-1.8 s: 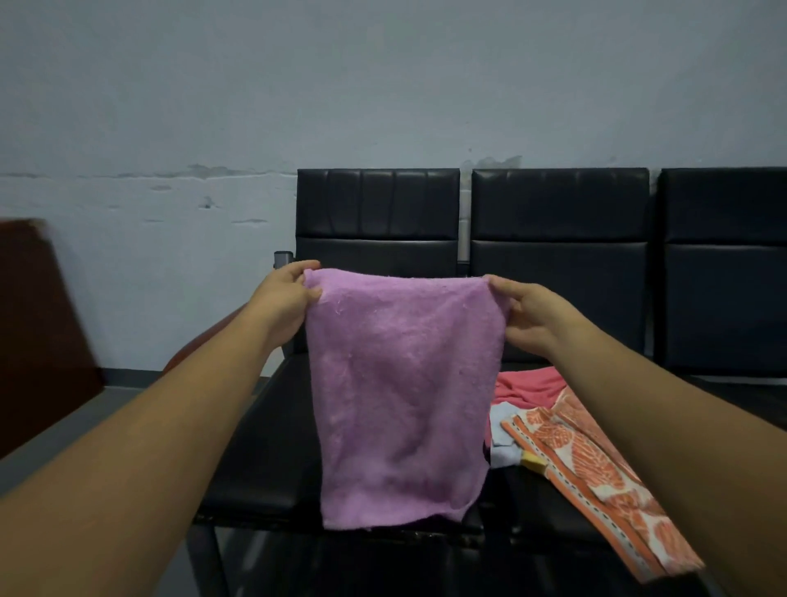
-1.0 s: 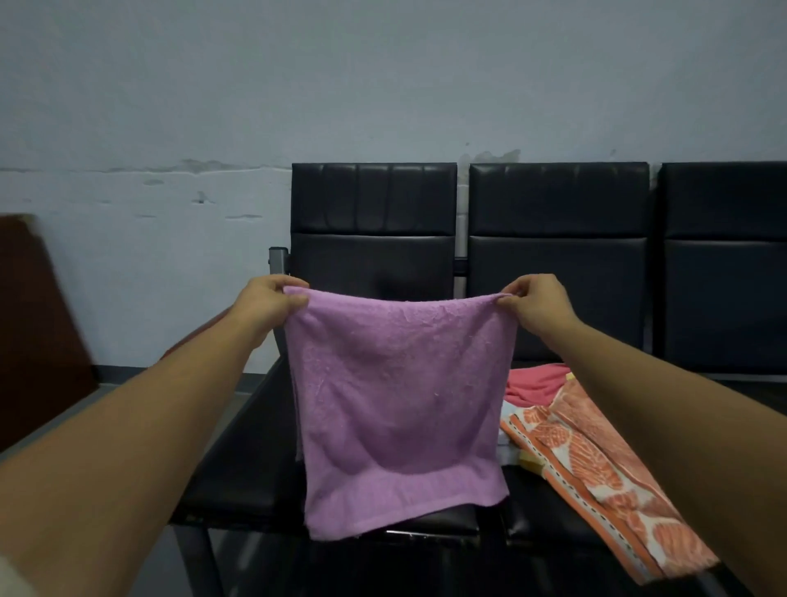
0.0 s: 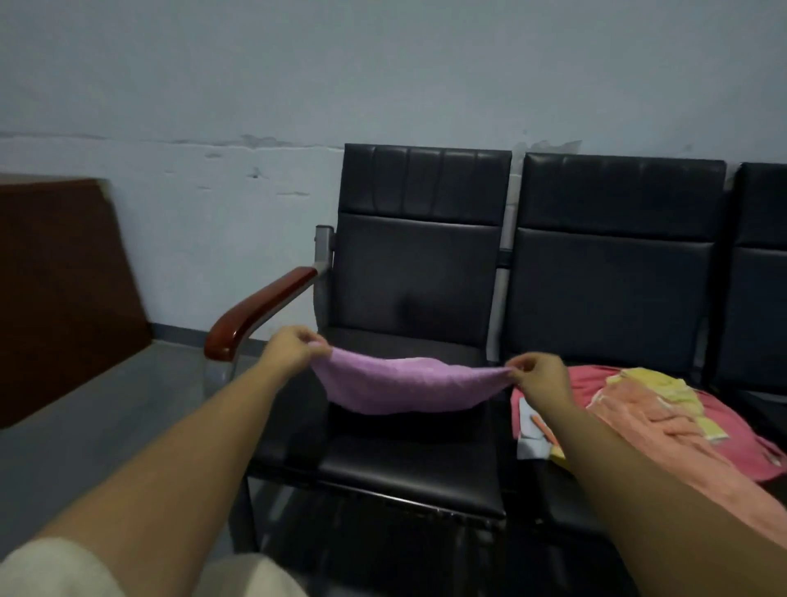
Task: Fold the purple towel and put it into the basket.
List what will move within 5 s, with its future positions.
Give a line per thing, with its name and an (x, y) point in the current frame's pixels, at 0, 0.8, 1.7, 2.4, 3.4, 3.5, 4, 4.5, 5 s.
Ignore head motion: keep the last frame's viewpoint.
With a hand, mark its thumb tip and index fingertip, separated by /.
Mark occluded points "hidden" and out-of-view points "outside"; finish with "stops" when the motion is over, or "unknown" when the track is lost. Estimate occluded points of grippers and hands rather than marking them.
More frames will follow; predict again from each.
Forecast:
purple towel: (411, 384) (395, 437) (393, 407) (408, 419) (427, 426) (422, 425) (376, 428) (414, 423) (404, 424)
left hand: (328, 357)/(326, 352) (304, 397)/(306, 402) (336, 388)/(313, 394) (372, 384)/(368, 382) (394, 419)/(377, 421) (386, 416)/(375, 414) (366, 393)/(351, 386) (385, 408)/(378, 416) (407, 403)/(399, 410)
right hand: (506, 379)/(502, 374) (494, 414)/(497, 417) (401, 402)/(410, 388) (400, 424)/(406, 420) (420, 447)/(419, 424) (411, 447)/(412, 423) (384, 405)/(378, 418) (420, 405)/(427, 407) (428, 402)/(415, 415)

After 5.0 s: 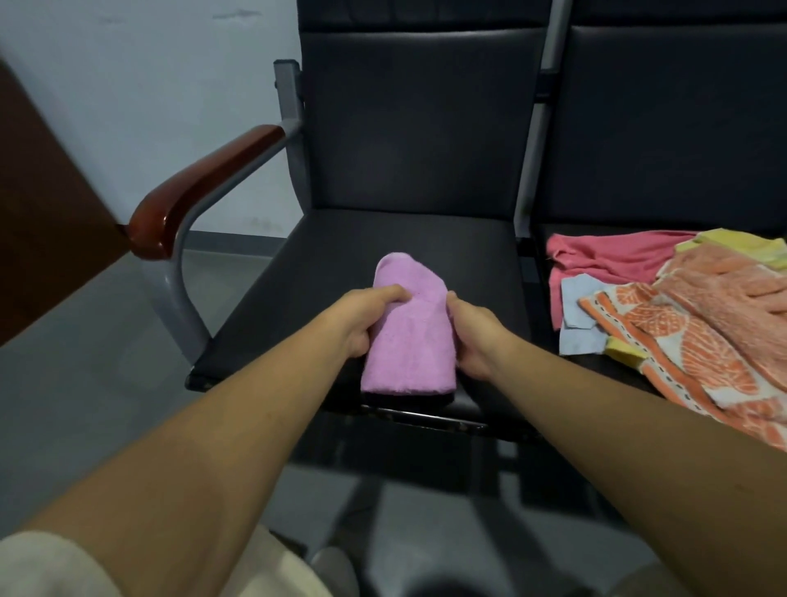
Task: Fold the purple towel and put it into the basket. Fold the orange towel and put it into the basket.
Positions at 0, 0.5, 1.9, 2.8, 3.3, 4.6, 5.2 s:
purple towel: (411, 329) (236, 300) (96, 587) (68, 534) stops
orange patterned towel: (711, 332) (711, 332) (711, 332) (711, 332) (711, 332) (778, 287) (429, 366)
left hand: (415, 299)/(405, 307) (247, 257)/(246, 249) (105, 583)/(86, 553) (195, 314)/(173, 302) (529, 282)/(514, 274) (729, 182)/(704, 173) (401, 288)/(410, 244)
right hand: (443, 295)/(427, 312) (286, 246)/(286, 276) (138, 521)/(130, 527) (300, 234)/(316, 210) (647, 281)/(648, 257) outside/(784, 110) (433, 302)/(449, 302)

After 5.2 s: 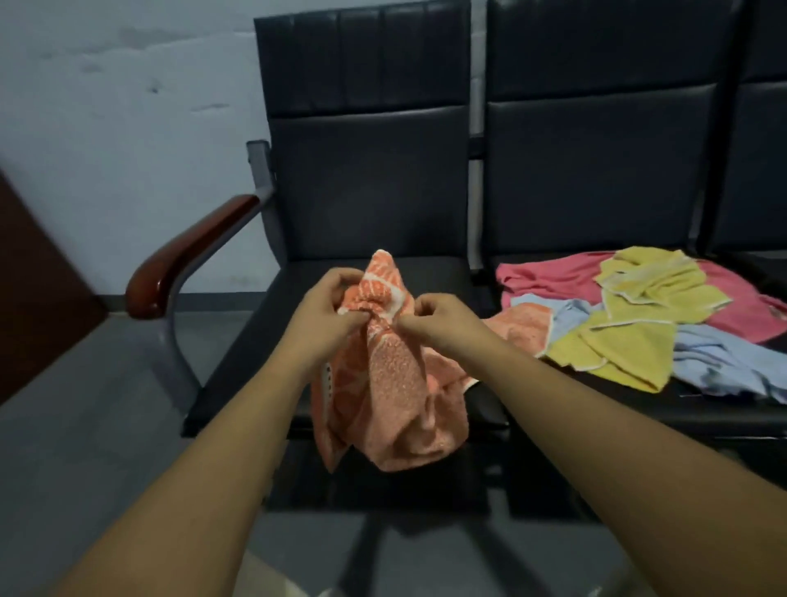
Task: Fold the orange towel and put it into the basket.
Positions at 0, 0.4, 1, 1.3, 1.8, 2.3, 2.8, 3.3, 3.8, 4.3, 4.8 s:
orange patterned towel: (393, 375) (390, 378) (389, 376) (401, 338) (405, 349) (391, 348) (385, 352) (387, 324) (419, 268) (399, 287) (387, 255)
left hand: (367, 318)/(370, 282) (351, 309)/(337, 280) (350, 286)/(352, 288) (378, 348)/(381, 348) (354, 255)/(386, 276) (322, 294)/(323, 300) (315, 311)/(304, 328) (295, 221)/(313, 232) (258, 92)/(286, 126) (258, 159)/(269, 168) (279, 170)/(284, 160)
right hand: (395, 327)/(407, 326) (380, 327)/(397, 323) (349, 337)/(355, 329) (407, 255)/(399, 272) (395, 274)/(388, 282) (407, 268)/(398, 271) (403, 300)/(405, 296) (459, 248)/(455, 246) (531, 130)/(519, 142) (512, 180)/(503, 194) (490, 147)/(478, 146)

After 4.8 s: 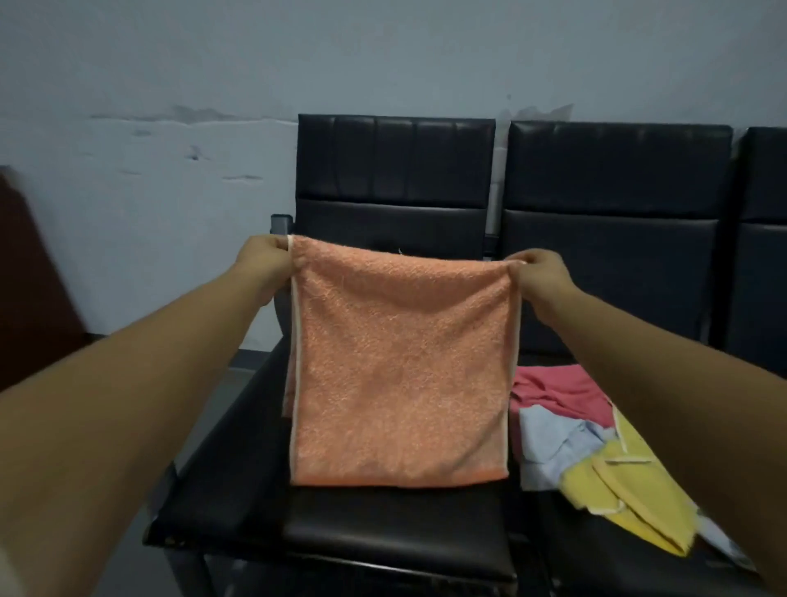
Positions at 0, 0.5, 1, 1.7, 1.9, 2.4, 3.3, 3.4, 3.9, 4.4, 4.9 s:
orange patterned towel: (401, 367) (406, 327) (398, 451) (393, 492) (395, 477) (385, 466) (384, 471) (376, 484) (395, 481) (405, 485) (376, 481)
left hand: (304, 267)/(310, 258) (302, 278)/(292, 261) (287, 422)/(292, 418) (277, 432)/(285, 439) (289, 411)/(295, 415) (306, 428)/(279, 417) (306, 430)/(306, 417) (330, 425)/(329, 409) (364, 448)/(362, 423) (371, 475)/(358, 425) (348, 452)/(342, 457)
right hand: (512, 269)/(499, 265) (516, 297)/(512, 288) (520, 440)/(509, 437) (505, 441)/(505, 444) (494, 426)/(496, 428) (426, 434)/(436, 406) (349, 490)/(350, 473) (371, 448)/(361, 459) (390, 476)/(394, 471) (413, 486)/(410, 423) (383, 493)/(364, 469)

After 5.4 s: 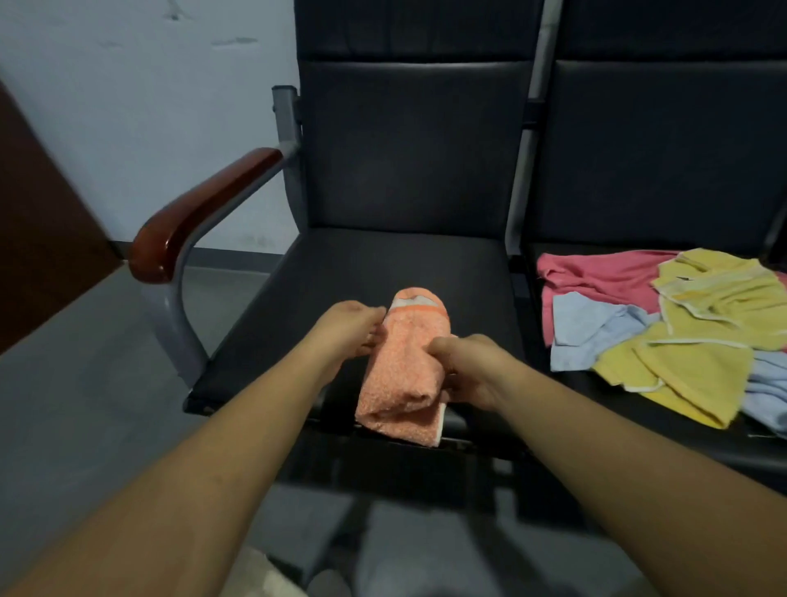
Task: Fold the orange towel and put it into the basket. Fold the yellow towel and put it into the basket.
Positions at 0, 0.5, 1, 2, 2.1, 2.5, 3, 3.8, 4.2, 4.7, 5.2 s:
orange patterned towel: (406, 364) (383, 343) (137, 316) outside outside outside outside hidden hidden hidden hidden
yellow towel: (701, 335) (701, 335) (701, 335) (701, 335) (701, 335) (701, 335) (701, 335) (701, 335) (701, 335) (688, 345) (783, 284)
left hand: (386, 308)/(383, 323) (391, 310)/(386, 324) (85, 266)/(128, 260) outside outside outside outside (404, 272)/(376, 248) (577, 307)/(565, 302) (638, 337)/(618, 311) (698, 270)/(642, 206)
right hand: (421, 348)/(430, 350) (400, 313)/(395, 328) (147, 287)/(155, 294) outside outside outside outside (491, 277)/(515, 252) (699, 316)/(716, 301) (702, 313)/(714, 295) (786, 169)/(774, 174)

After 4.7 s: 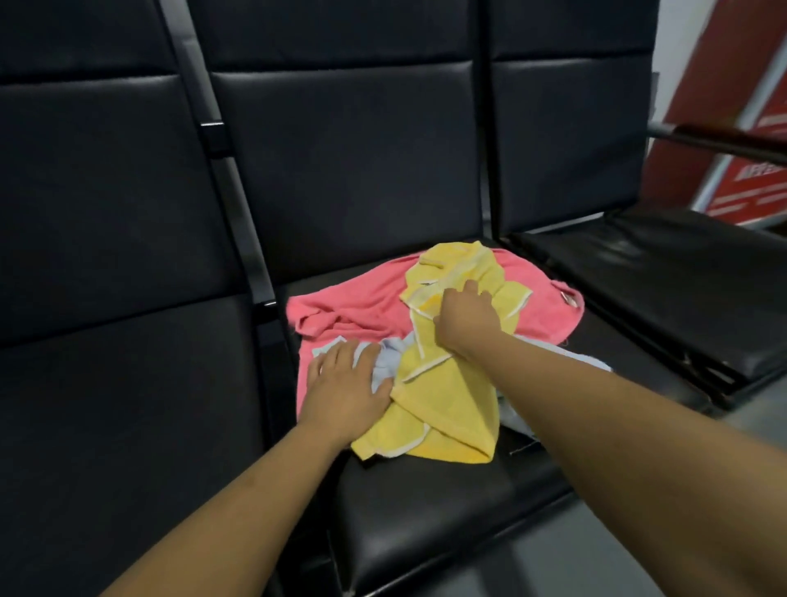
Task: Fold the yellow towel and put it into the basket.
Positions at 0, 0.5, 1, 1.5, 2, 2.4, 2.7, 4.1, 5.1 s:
left hand: (387, 380)/(375, 343) (380, 312)/(312, 239) unknown
right hand: (446, 318)/(451, 294) (403, 174)/(392, 183) unknown

